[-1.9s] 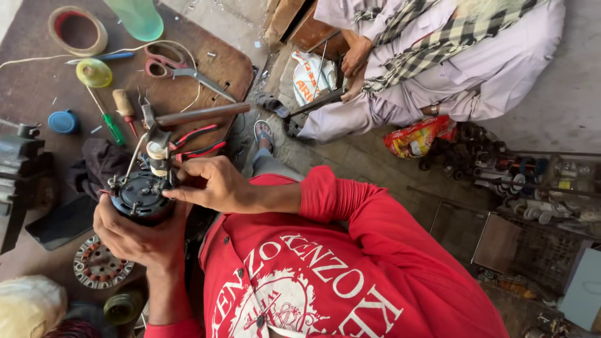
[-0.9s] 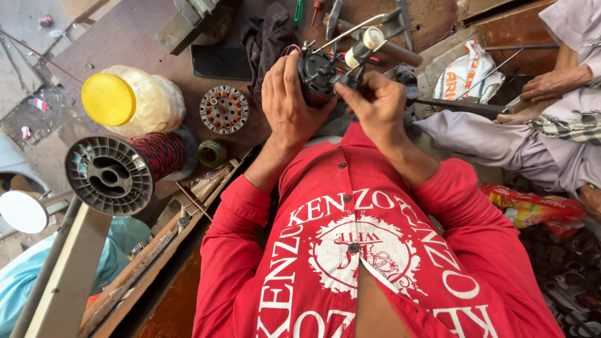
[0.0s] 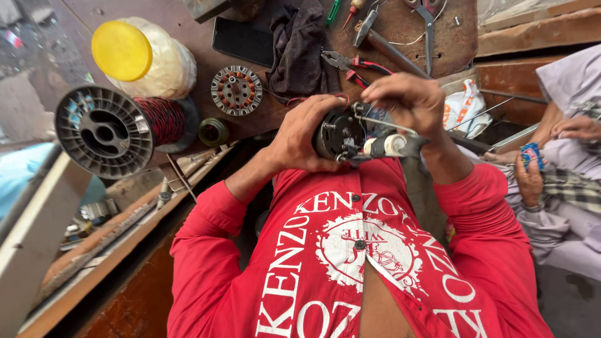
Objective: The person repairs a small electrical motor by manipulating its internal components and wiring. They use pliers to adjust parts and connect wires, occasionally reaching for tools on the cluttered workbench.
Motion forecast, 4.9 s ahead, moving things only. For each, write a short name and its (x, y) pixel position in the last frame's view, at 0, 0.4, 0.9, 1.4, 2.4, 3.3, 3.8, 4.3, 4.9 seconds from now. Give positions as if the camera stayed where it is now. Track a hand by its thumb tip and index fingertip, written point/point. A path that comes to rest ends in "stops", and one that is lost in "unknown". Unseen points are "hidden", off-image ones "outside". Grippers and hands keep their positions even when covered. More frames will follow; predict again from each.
small black electric motor with metal bracket: (344, 136) (336, 141) (333, 142) (331, 140) (326, 131) (306, 65) (308, 72) (308, 74) (313, 76)
left hand: (339, 161)/(341, 100) (340, 167)/(334, 108) (333, 171)/(326, 108) (329, 169)/(325, 108) (331, 164)/(324, 99) (306, 70)/(308, 46) (315, 93)/(314, 60) (318, 97)/(316, 66) (323, 96)/(319, 69)
right hand: (377, 99)/(377, 93) (360, 124)/(356, 111) (361, 125)/(358, 110) (361, 122)/(360, 108) (415, 86)/(377, 83) (321, 55)/(326, 47) (326, 62)/(329, 58) (326, 62)/(331, 62) (328, 67)/(330, 66)

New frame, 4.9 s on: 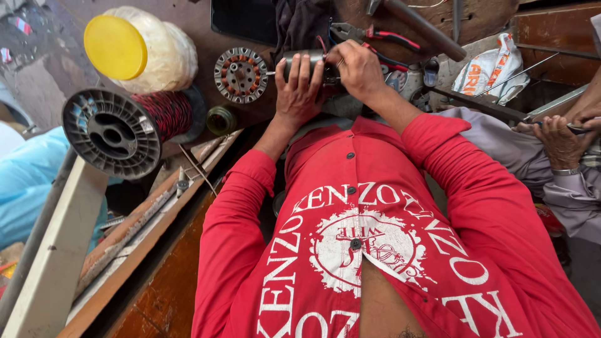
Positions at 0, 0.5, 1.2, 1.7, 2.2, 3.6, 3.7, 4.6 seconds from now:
left hand: (328, 85)/(321, 59) (324, 87)/(319, 61) (325, 85)/(320, 61) (326, 85)/(322, 61) (326, 86)/(321, 60) (329, 86)/(323, 61) (328, 85)/(322, 57) (327, 69)/(315, 55)
right hand: (331, 56)/(333, 55) (333, 53)/(338, 54) (331, 57)/(334, 53) (335, 56)/(336, 56) (335, 76)/(338, 54) (335, 53)/(339, 54) (333, 63)/(335, 55) (335, 59)/(336, 58)

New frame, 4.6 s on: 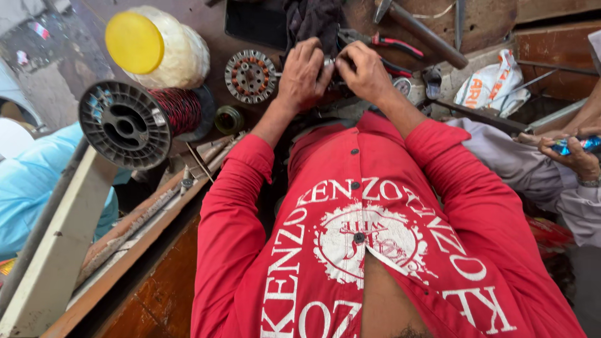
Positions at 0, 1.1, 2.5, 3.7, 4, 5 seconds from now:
left hand: (333, 69)/(322, 56) (331, 71)/(324, 52) (341, 100)/(342, 63) (339, 97)/(336, 61) stops
right hand: (341, 61)/(342, 60) (338, 71)/(336, 57) (357, 80)/(355, 72) (342, 72)/(344, 63) stops

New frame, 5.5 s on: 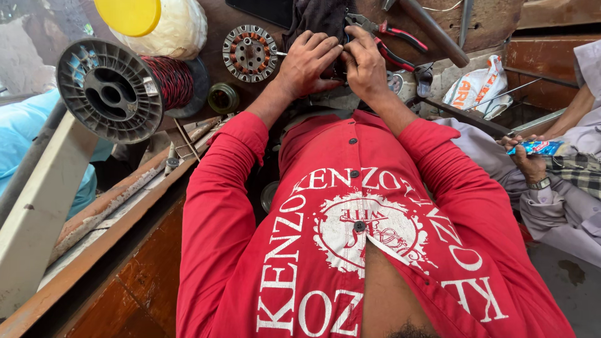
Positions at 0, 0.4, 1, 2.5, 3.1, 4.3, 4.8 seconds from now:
small black electric motor with metal bracket: (331, 61) (332, 61) (319, 66) stops
red and black handled pliers: (385, 36) (385, 36) (384, 52) (364, 59) stops
left hand: (337, 82)/(340, 45) (338, 85)/(340, 47) (330, 85)/(331, 48) (326, 84)/(327, 47) stops
right hand: (346, 55)/(346, 48) (351, 48)/(356, 41) (412, 75)/(404, 60) (389, 76)/(382, 61) (392, 74)/(384, 62) (392, 67)/(385, 54) (388, 69)/(382, 55)

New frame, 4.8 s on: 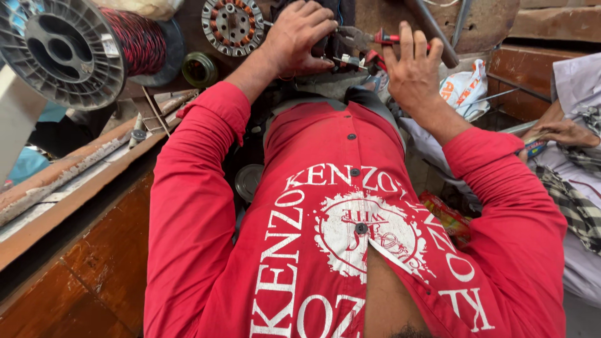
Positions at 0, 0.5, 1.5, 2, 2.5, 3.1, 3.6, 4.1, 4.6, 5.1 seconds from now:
small black electric motor with metal bracket: (321, 43) (322, 44) (322, 45) (322, 46) (319, 46) (319, 18) outside outside (280, 51) (270, 99)
red and black handled pliers: (373, 43) (372, 46) (371, 48) (372, 46) (393, 36) (420, 11) stops
left hand: (328, 68)/(333, 26) (327, 68)/(334, 26) (328, 68)/(335, 27) (328, 69)/(334, 27) (326, 79)/(338, 19) (315, 6)/outside outside (327, 1)/outside (253, 52)/(289, 17) (248, 114)/(274, 62)
right hand: (394, 60)/(390, 45) (394, 64)/(390, 51) (391, 69)/(385, 53) (395, 61)/(392, 47) (407, 67)/(404, 46) (387, 62)/(392, 52) (369, 48)/(383, 38) (371, 69)/(388, 51) (385, 21)/(387, 25) outside

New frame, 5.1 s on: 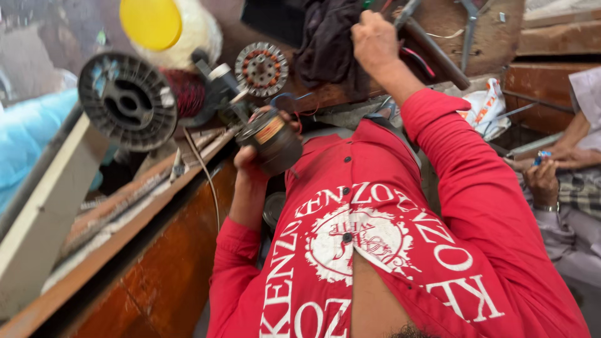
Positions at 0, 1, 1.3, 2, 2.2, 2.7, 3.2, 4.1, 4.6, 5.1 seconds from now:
small black electric motor with metal bracket: (269, 139) (332, 109) (329, 110) (332, 107) (333, 105) (334, 105) (334, 105) (335, 99) stops
left hand: (251, 152)/(272, 110) (347, 135)/(317, 91) (342, 131)/(305, 86) (345, 131)/(313, 85) (345, 130)/(311, 84) (345, 129)/(312, 84) (345, 128)/(310, 81) (345, 123)/(311, 78) stops
right hand: (354, 30)/(357, 33) (365, 110)/(368, 101) (363, 108)/(363, 100) (366, 107)/(366, 98) (368, 105)/(368, 96) (369, 103)/(367, 96) (368, 105)/(369, 97) (359, 91)/(373, 93) (361, 97)/(362, 81) (361, 103)/(358, 88)

